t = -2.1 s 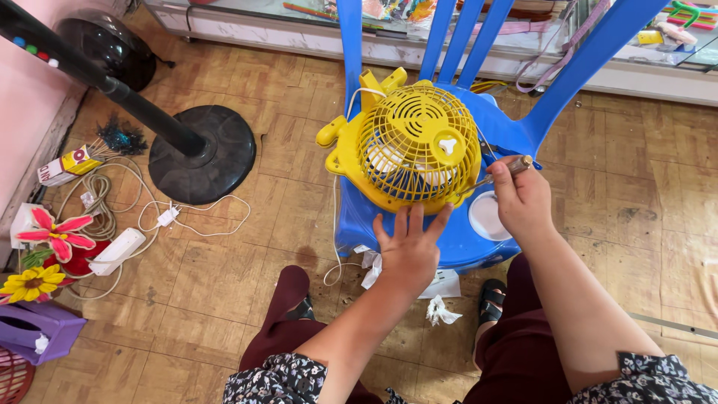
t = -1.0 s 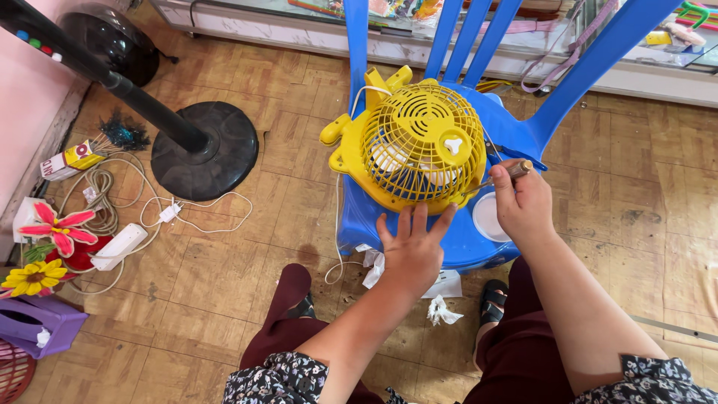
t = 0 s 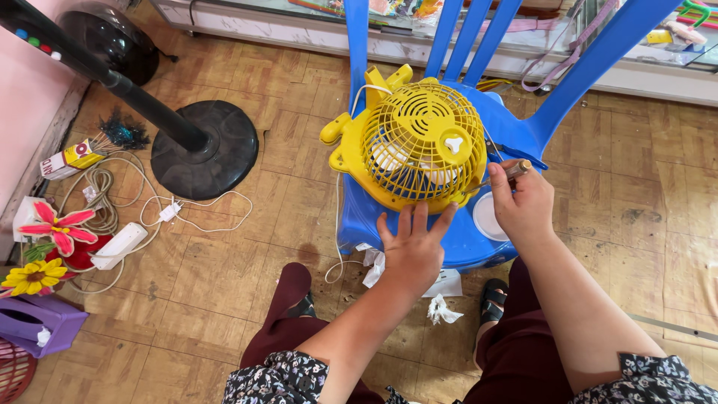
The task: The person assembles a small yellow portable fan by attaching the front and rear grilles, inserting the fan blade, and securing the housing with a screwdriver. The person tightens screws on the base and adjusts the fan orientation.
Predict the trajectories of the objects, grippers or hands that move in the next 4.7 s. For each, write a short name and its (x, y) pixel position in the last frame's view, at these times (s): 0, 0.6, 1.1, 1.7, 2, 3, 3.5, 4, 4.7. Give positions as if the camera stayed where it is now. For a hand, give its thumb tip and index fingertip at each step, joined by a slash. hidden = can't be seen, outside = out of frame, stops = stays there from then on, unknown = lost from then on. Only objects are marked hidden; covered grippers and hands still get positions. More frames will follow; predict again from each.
yellow portable fan: (416, 145) (417, 145) (416, 145) (417, 146) (417, 145) (426, 145) (419, 143) (430, 139) (428, 146)
clear-handled screwdriver: (510, 172) (511, 172) (511, 173) (502, 174) (494, 172) (493, 177) (519, 165) (511, 156) (498, 150)
left hand: (434, 243)/(452, 207) (435, 246)/(453, 207) (436, 244)/(453, 207) (444, 240)/(454, 209) (465, 199)/(462, 181) (514, 184)/(513, 163) (470, 225)/(480, 211) (511, 195)/(508, 166) (527, 161)/(516, 146)
right hand: (492, 167)/(497, 171) (493, 165)/(499, 170) (491, 167)/(499, 174) (482, 171)/(492, 180) (471, 173)/(486, 179) (487, 184)/(501, 172) (492, 164)/(511, 173) (484, 162)/(489, 164) (489, 167)/(497, 164)

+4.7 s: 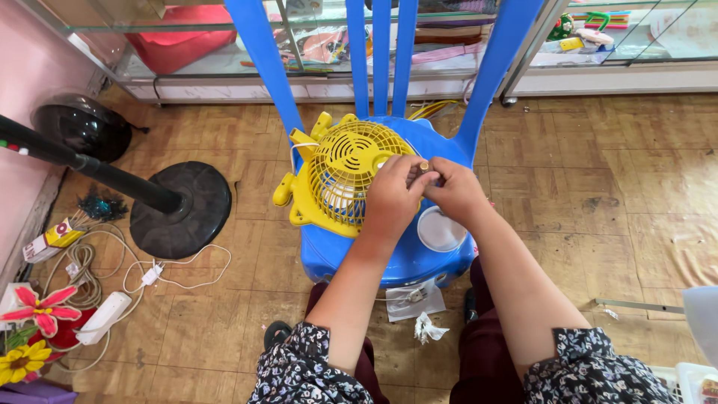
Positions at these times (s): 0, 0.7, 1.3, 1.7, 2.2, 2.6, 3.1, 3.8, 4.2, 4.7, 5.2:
left hand: (435, 176)/(425, 164) (438, 178)/(436, 162) (437, 179)/(434, 160) (437, 180)/(437, 163) (437, 181)/(441, 165) (432, 180)/(436, 159) (437, 185)/(435, 165) (403, 172)/(400, 159) (431, 179)/(417, 160) (437, 178)/(423, 160) (433, 172)/(417, 154)
right hand: (421, 184)/(428, 180) (424, 181)/(424, 174) (422, 183)/(426, 174) (424, 185)/(426, 173) (421, 188)/(418, 176) (421, 190)/(420, 179) (421, 191)/(424, 179) (412, 184)/(427, 178) (415, 178)/(433, 178) (425, 184)/(418, 170) (423, 181)/(427, 175)

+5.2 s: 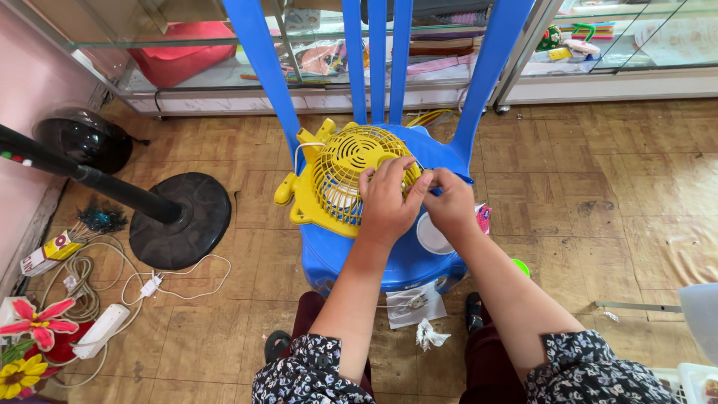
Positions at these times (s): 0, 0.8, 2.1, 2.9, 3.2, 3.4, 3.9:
yellow portable fan: (352, 176) (358, 179) (369, 181) (372, 195) (363, 195) (353, 198) (358, 205)
clear-handled screwdriver: (424, 175) (453, 183) (411, 275) (411, 269) (409, 260) (393, 262) (407, 243)
left hand: (428, 177)/(413, 160) (289, 199)/(278, 200) (312, 232)/(299, 198) (326, 251)/(312, 220) (334, 255)/(313, 232) (357, 262)/(324, 241) (279, 237)/(279, 247)
right hand: (419, 187)/(423, 181) (443, 194)/(446, 187) (414, 287)/(410, 279) (408, 283)/(405, 274) (407, 275)/(405, 243) (391, 276)/(387, 239) (402, 254)/(404, 222)

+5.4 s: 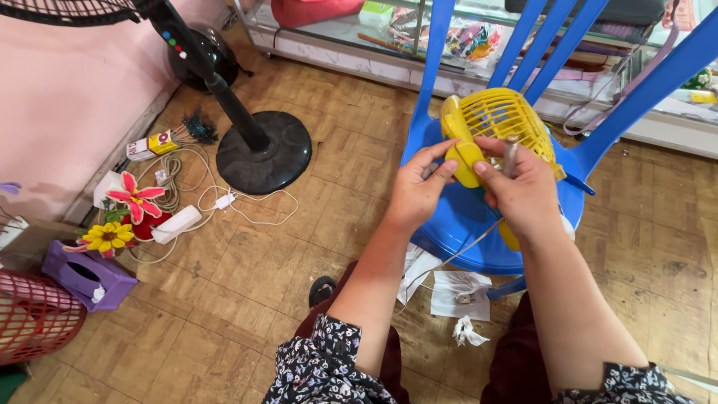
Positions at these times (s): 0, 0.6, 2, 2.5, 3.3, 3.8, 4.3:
yellow portable fan: (497, 146) (502, 139) (501, 132) (488, 143) (465, 141) (474, 129) (490, 137)
clear-handled screwdriver: (509, 157) (518, 160) (497, 184) (483, 209) (478, 215) (487, 186) (535, 161)
left hand: (453, 163)/(455, 142) (463, 159)/(466, 139) (480, 161)/(480, 143) (413, 147)/(415, 137) (430, 172)/(433, 156) (460, 182)/(452, 157) (431, 158)/(440, 151)
right hand: (477, 167)/(478, 145) (485, 165)/(488, 143) (481, 181)/(503, 137) (459, 201)/(475, 164) (459, 205)/(477, 161) (452, 187)/(471, 144) (503, 164)/(502, 143)

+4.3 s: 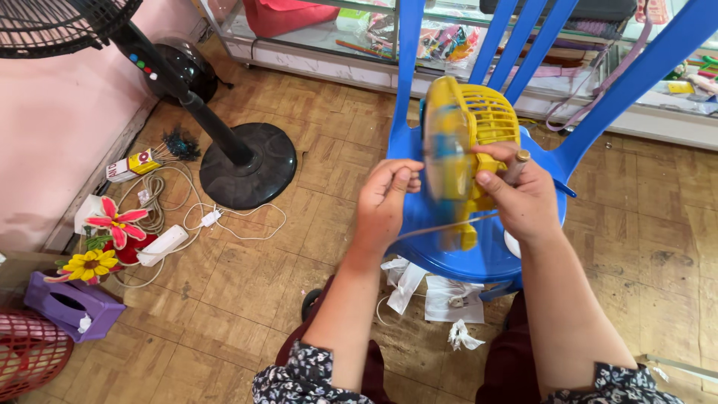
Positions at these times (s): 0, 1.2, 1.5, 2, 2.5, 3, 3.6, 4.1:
yellow portable fan: (469, 146) (473, 135) (472, 136) (471, 133) (445, 142) (430, 165) (428, 173) (435, 175)
clear-handled screwdriver: (515, 169) (502, 170) (498, 171) (502, 170) (508, 181) (487, 173) (486, 200) (498, 225)
left hand: (409, 171)/(419, 162) (448, 177)/(447, 155) (453, 174)/(447, 151) (462, 183)/(444, 148) (415, 161)/(396, 152) (364, 185)/(374, 193) (378, 200)/(383, 208) (380, 201)/(388, 203)
right hand: (483, 173)/(481, 152) (467, 172)/(463, 147) (463, 170)/(462, 143) (473, 179)/(458, 141) (480, 194)/(465, 157) (475, 179)/(473, 167) (476, 204)/(479, 200) (488, 225)/(491, 219)

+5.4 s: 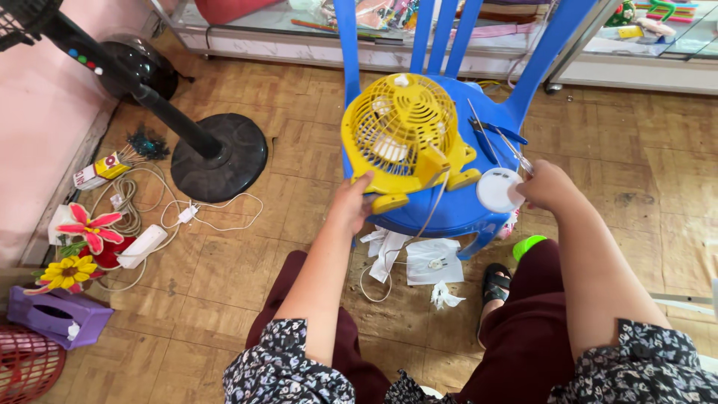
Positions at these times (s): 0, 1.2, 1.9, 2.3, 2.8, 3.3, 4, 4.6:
yellow portable fan: (404, 135) (352, 109) (354, 107) (335, 110) (336, 110) (338, 111) (346, 108) (358, 108)
clear-handled screwdriver: (516, 155) (489, 149) (396, 210) (370, 202) (368, 201) (365, 200) (371, 200) (375, 204)
left hand: (370, 174)/(370, 175) (339, 173)/(326, 158) (335, 168)/(322, 154) (320, 171)/(311, 159) (322, 169)/(315, 158) (326, 172)/(314, 157) (331, 174)/(318, 159) (340, 172)/(325, 156)
right hand: (517, 187)/(531, 185) (498, 179)/(508, 172) (407, 224)/(415, 215) (379, 214)/(387, 207) (375, 213)/(384, 206) (371, 211)/(383, 211) (377, 210)/(390, 211) (380, 211)/(390, 212)

